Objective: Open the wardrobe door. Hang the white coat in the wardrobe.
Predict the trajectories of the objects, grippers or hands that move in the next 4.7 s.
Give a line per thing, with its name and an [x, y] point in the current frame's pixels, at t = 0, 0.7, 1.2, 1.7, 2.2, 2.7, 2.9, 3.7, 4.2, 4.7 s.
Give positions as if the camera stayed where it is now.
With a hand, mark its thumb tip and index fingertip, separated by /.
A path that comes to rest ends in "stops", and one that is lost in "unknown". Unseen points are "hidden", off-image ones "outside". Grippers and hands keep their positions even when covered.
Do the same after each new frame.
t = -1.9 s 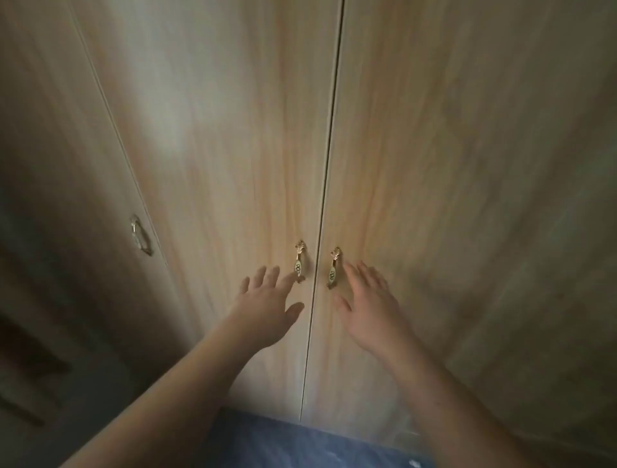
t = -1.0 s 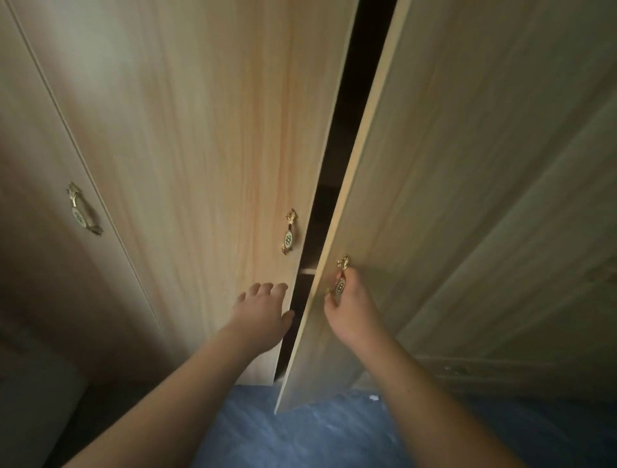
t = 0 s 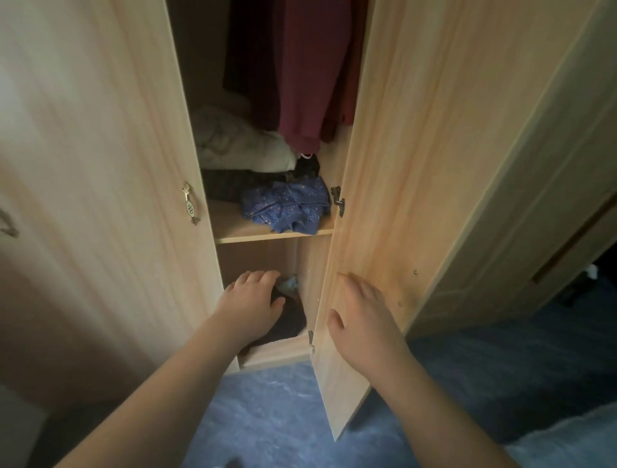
left wooden wardrobe door: [106, 183] [97, 159] [79, 169] outside outside hidden hidden hidden hidden hidden
left hand: [282, 295]/[277, 271] [197, 209]/[191, 201] [153, 258]/[148, 246] outside outside outside unknown
right hand: [331, 308]/[339, 273] [215, 250]/[221, 226] [191, 309]/[192, 274] [67, 415]/[70, 353] outside outside unknown

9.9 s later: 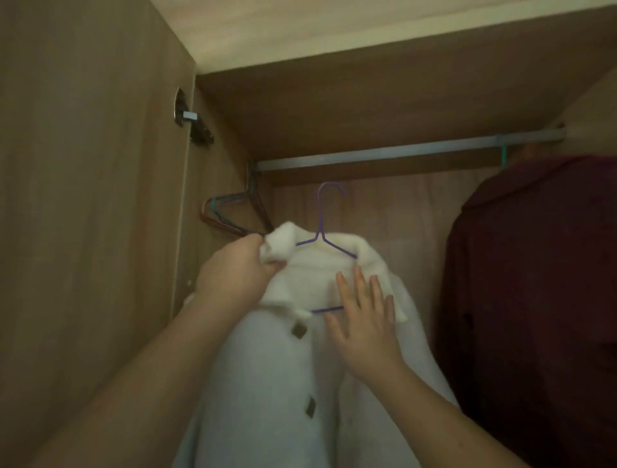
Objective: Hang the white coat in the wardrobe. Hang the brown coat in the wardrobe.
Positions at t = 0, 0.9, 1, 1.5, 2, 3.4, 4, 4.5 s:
white coat on purple hanger: [299, 367] [266, 253] [264, 259] [267, 296] [267, 296] hidden hidden hidden
left hand: [286, 258]/[261, 258] [275, 177]/[261, 180] [278, 186]/[263, 190] [283, 233]/[288, 204] outside/[346, 447] unknown
right hand: [329, 312]/[340, 272] [290, 216]/[289, 198] [288, 218]/[288, 201] [297, 262]/[297, 244] outside/[394, 429] unknown

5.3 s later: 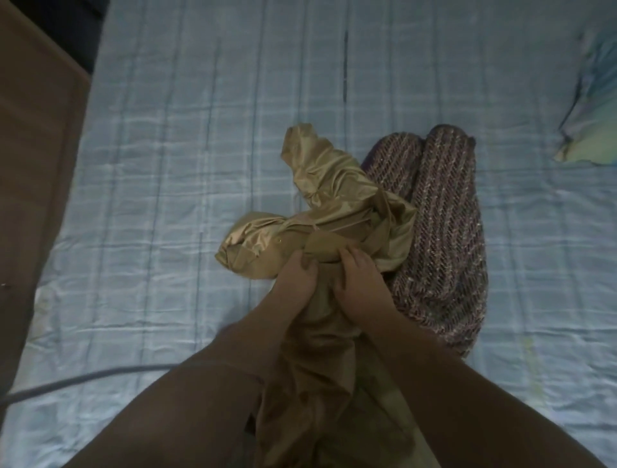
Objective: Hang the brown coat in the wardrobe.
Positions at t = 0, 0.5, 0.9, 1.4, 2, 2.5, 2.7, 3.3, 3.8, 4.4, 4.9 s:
brown satin-lined coat on pink hanger: [323, 318] [302, 364] [295, 393] outside outside hidden hidden hidden hidden hidden hidden
left hand: [313, 261]/[308, 258] [230, 336]/[234, 304] [185, 425]/[190, 403] outside outside unknown
right hand: [338, 277]/[345, 249] [336, 278]/[345, 258] [326, 300]/[330, 290] [409, 383]/[404, 330] unknown

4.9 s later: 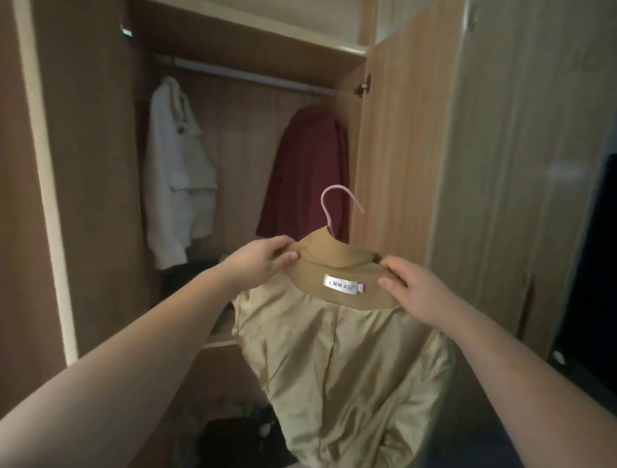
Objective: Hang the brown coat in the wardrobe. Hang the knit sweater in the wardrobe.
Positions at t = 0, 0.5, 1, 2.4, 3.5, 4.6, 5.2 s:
brown satin-lined coat on pink hanger: [342, 362] [267, 310] [236, 241] [199, 139] [208, 172] hidden hidden
left hand: [295, 254]/[298, 251] [239, 231]/[236, 232] [219, 189]/[215, 185] [192, 90]/[189, 91] [215, 155]/[213, 140] [346, 396]/[352, 374] outside
right hand: [378, 279]/[379, 280] [300, 231]/[299, 227] [255, 187]/[256, 191] [213, 112]/[213, 98] [222, 157]/[220, 144] [380, 417]/[392, 393] outside

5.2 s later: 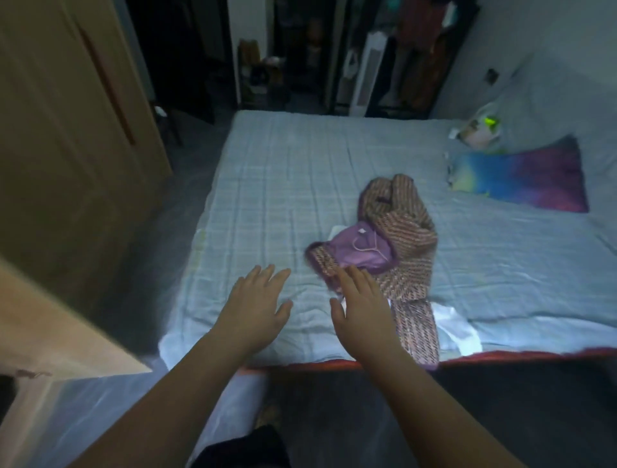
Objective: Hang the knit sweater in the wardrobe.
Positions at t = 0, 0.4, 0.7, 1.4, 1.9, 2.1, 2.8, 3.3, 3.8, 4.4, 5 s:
purple-trimmed knit sweater on hanger: [395, 246] [395, 246] [395, 246] [392, 240] [391, 239] [389, 239] [393, 233] [402, 173] [444, 96] [439, 75] [443, 93]
left hand: [290, 297]/[287, 264] [348, 257]/[345, 241] [370, 246]/[367, 237] [396, 260]/[388, 263] [396, 263]/[381, 263] [394, 263]/[387, 261] [385, 211]/[385, 205] [395, 120]/[396, 112] outside outside outside
right hand: [334, 299]/[341, 268] [380, 259]/[384, 243] [398, 252]/[400, 243] [407, 255]/[397, 255] [391, 232]/[378, 229] [389, 236]/[371, 228] [414, 186]/[406, 184] [456, 102]/[450, 93] outside outside outside

